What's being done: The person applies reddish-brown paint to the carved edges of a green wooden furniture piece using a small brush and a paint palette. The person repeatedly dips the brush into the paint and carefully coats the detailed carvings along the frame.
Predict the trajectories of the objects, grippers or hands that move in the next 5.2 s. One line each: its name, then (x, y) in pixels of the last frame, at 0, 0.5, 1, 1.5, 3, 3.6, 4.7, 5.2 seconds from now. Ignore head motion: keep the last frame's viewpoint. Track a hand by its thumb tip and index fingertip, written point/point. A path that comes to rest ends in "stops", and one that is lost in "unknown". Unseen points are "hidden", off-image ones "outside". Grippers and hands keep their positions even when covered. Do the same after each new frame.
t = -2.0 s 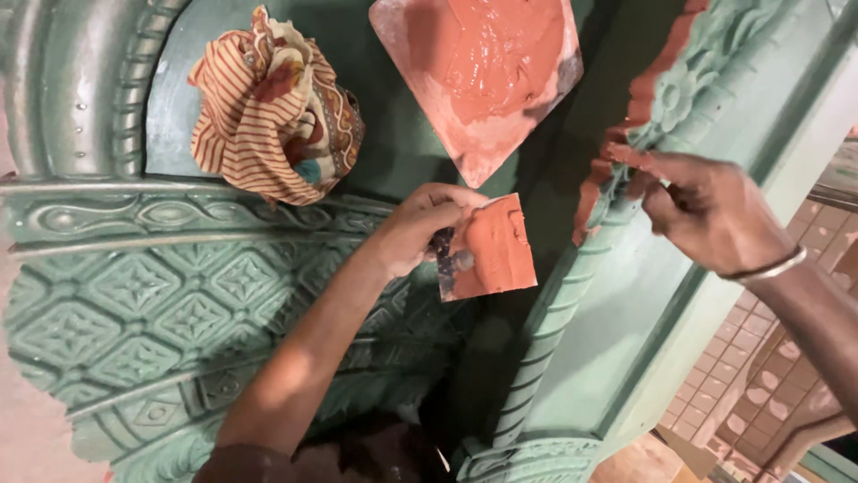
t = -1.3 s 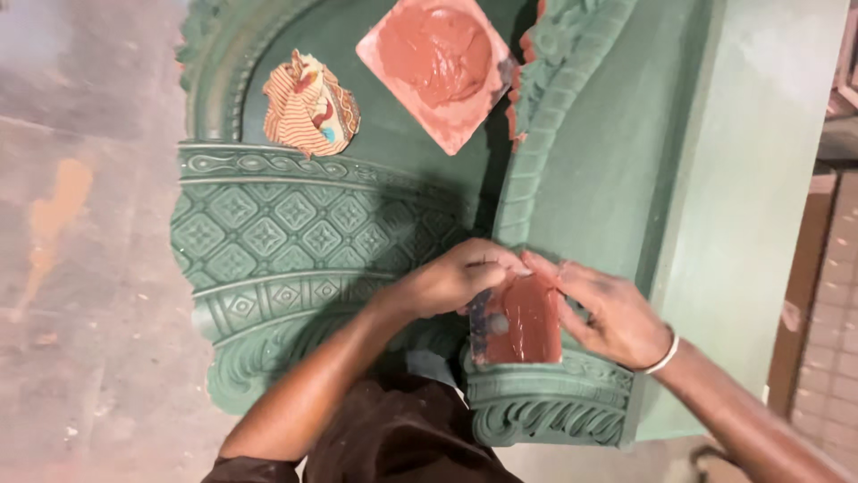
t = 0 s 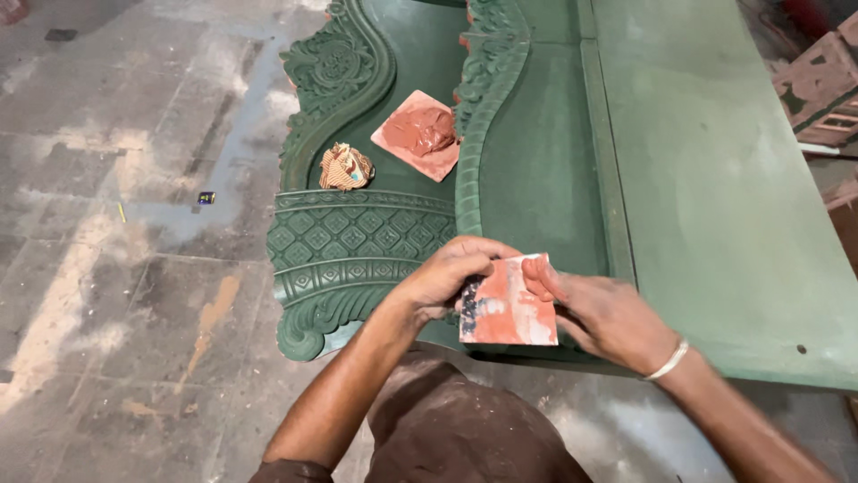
small square putty scraper coated in reddish paste: (508, 302) (499, 296) (440, 256) (426, 216) (406, 200) (411, 204) (404, 211) (405, 210)
left hand: (490, 268)/(521, 265) (483, 263)/(515, 260) (427, 231)/(450, 230) (411, 199)/(429, 199) (387, 196)/(402, 189) (392, 199)/(407, 194) (386, 208)/(400, 202) (386, 205)/(398, 201)
right hand: (557, 318)/(538, 260) (539, 330)/(532, 253) (480, 260)/(452, 238) (442, 195)/(421, 164) (464, 165)/(438, 159) (472, 151)/(458, 150) (481, 162)/(460, 170) (454, 212)/(424, 203)

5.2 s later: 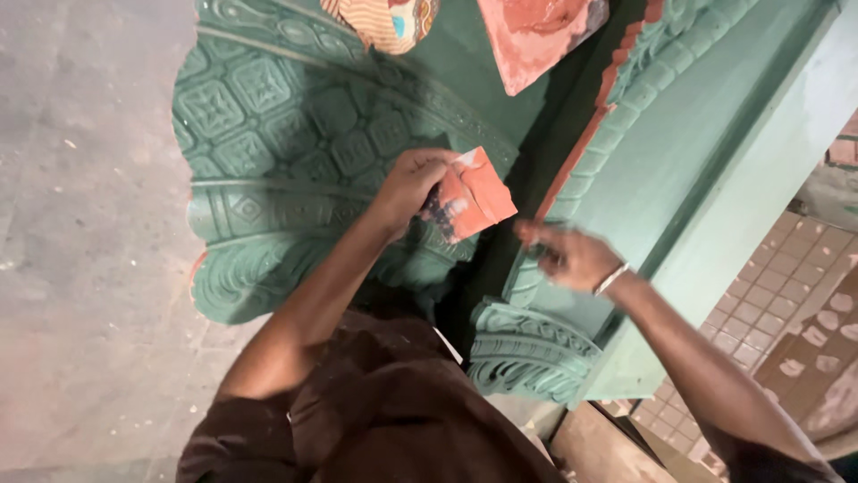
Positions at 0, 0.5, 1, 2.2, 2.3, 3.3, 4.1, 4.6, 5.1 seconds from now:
small square putty scraper coated in reddish paste: (471, 196) (469, 212) (468, 210) (458, 215) (459, 214) (464, 205) (492, 267) (484, 228) (466, 228)
left hand: (445, 163)/(465, 165) (445, 178)/(464, 182) (445, 178)/(464, 182) (434, 188)/(458, 188) (434, 186)/(459, 186) (438, 175)/(461, 182) (485, 232)/(509, 240) (467, 196)/(487, 197) (446, 195)/(467, 198)
right hand: (539, 255)/(509, 215) (566, 228)/(543, 191) (553, 285)/(515, 245) (541, 326)/(508, 295) (531, 320)/(500, 288) (501, 336)/(489, 294) (548, 288)/(541, 243) (528, 323)/(512, 270) (501, 336)/(497, 294)

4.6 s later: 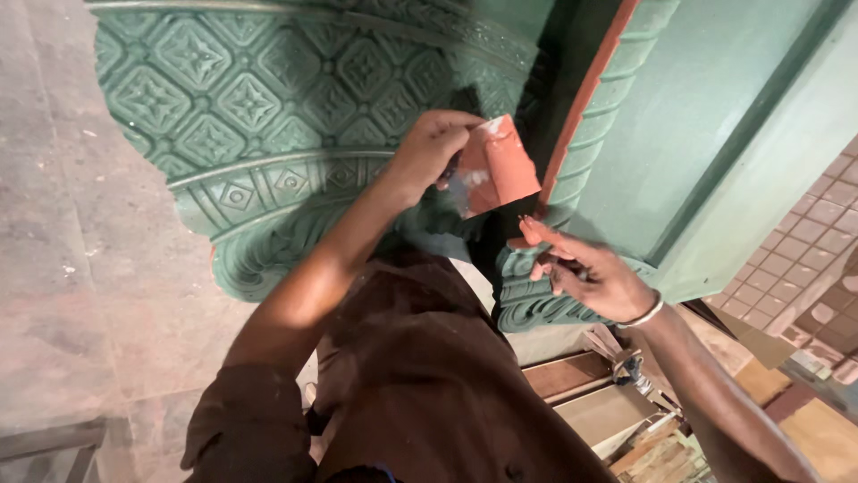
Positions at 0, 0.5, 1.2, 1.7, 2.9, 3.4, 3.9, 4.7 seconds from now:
small square putty scraper coated in reddish paste: (493, 168) (472, 171) (494, 203) (472, 202) (446, 233) (440, 249) (432, 251) (422, 239)
left hand: (467, 133)/(493, 129) (442, 136)/(470, 132) (484, 165)/(512, 166) (458, 163)/(489, 163) (406, 224)/(430, 206) (400, 242)/(417, 224) (393, 243)/(411, 224) (383, 231)/(402, 211)
right hand: (552, 274)/(526, 220) (529, 280)/(521, 235) (573, 251)/(548, 209) (564, 270)/(536, 232) (539, 261)/(504, 248) (537, 260)/(498, 246) (539, 275)/(499, 250) (545, 264)/(498, 241)

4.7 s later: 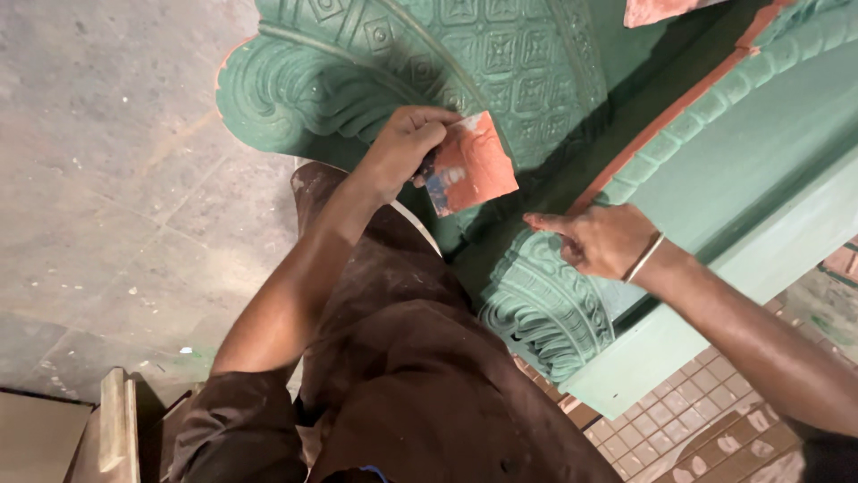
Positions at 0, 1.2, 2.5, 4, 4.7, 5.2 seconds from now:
small square putty scraper coated in reddish paste: (469, 165) (472, 160) (541, 229) (463, 165) (459, 180) (455, 186)
left hand: (439, 133)/(465, 127) (443, 126)/(470, 123) (533, 185)/(556, 190) (440, 132)/(460, 132) (430, 150)/(454, 161) (423, 157)/(448, 157)
right hand: (567, 251)/(526, 214) (563, 255)/(527, 211) (581, 254)/(590, 182) (539, 260)/(516, 228) (567, 273)/(528, 237) (538, 262)/(507, 245)

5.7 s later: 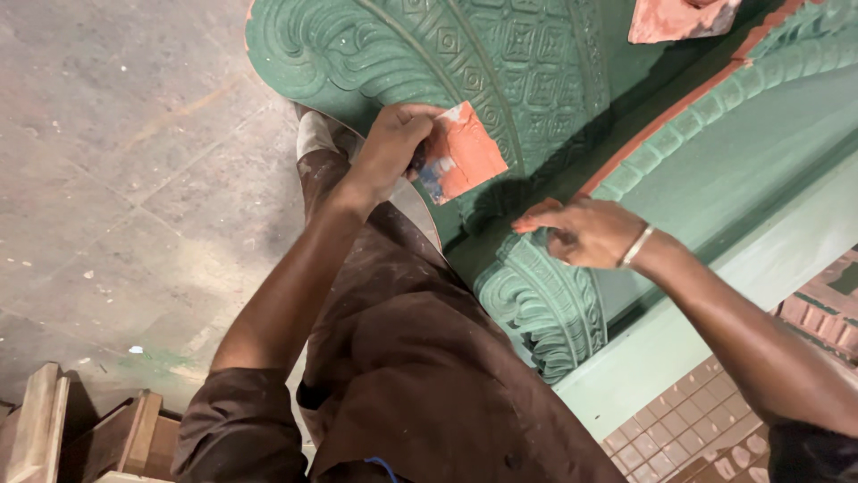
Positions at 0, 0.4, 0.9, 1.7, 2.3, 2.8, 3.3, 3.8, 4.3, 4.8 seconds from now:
small square putty scraper coated in reddish paste: (459, 153) (518, 213) (489, 180) (508, 162) (486, 169) (490, 166) (533, 189) (508, 142) (522, 194) (479, 153)
left hand: (428, 122)/(453, 119) (509, 169)/(535, 170) (467, 144)/(498, 143) (496, 131)/(514, 136) (470, 130)/(489, 138) (469, 129)/(489, 134) (525, 152)/(545, 142) (480, 109)/(511, 110) (521, 153)/(536, 165) (440, 127)/(467, 136)
right hand: (558, 254)/(514, 226) (573, 229)/(561, 170) (560, 232)/(540, 203) (591, 210)/(570, 180) (595, 211)/(560, 184) (599, 223)/(562, 202) (596, 219)/(589, 157) (568, 215)/(546, 192) (580, 212)/(566, 166) (546, 245)/(515, 224)

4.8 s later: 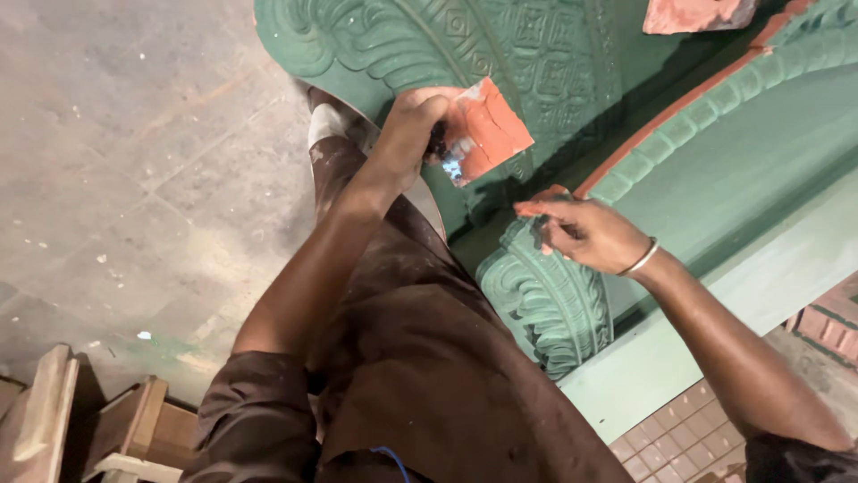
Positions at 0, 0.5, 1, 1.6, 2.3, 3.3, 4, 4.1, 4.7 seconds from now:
small square putty scraper coated in reddish paste: (483, 133) (477, 151) (477, 147) (476, 141) (468, 146) (500, 163) (454, 157) (476, 187) (469, 153)
left hand: (444, 106)/(471, 115) (441, 124)/(470, 122) (442, 122)/(471, 120) (437, 115)/(464, 107) (430, 117)/(455, 113) (474, 136)/(514, 122) (432, 126)/(456, 138) (462, 153)/(482, 149) (446, 119)/(474, 122)
right hand: (550, 232)/(518, 210) (555, 225)/(521, 206) (557, 232)/(517, 217) (557, 242)/(508, 219) (560, 255)/(515, 235) (564, 219)/(538, 162) (574, 233)/(534, 212) (568, 204)/(532, 155) (560, 228)/(527, 209)

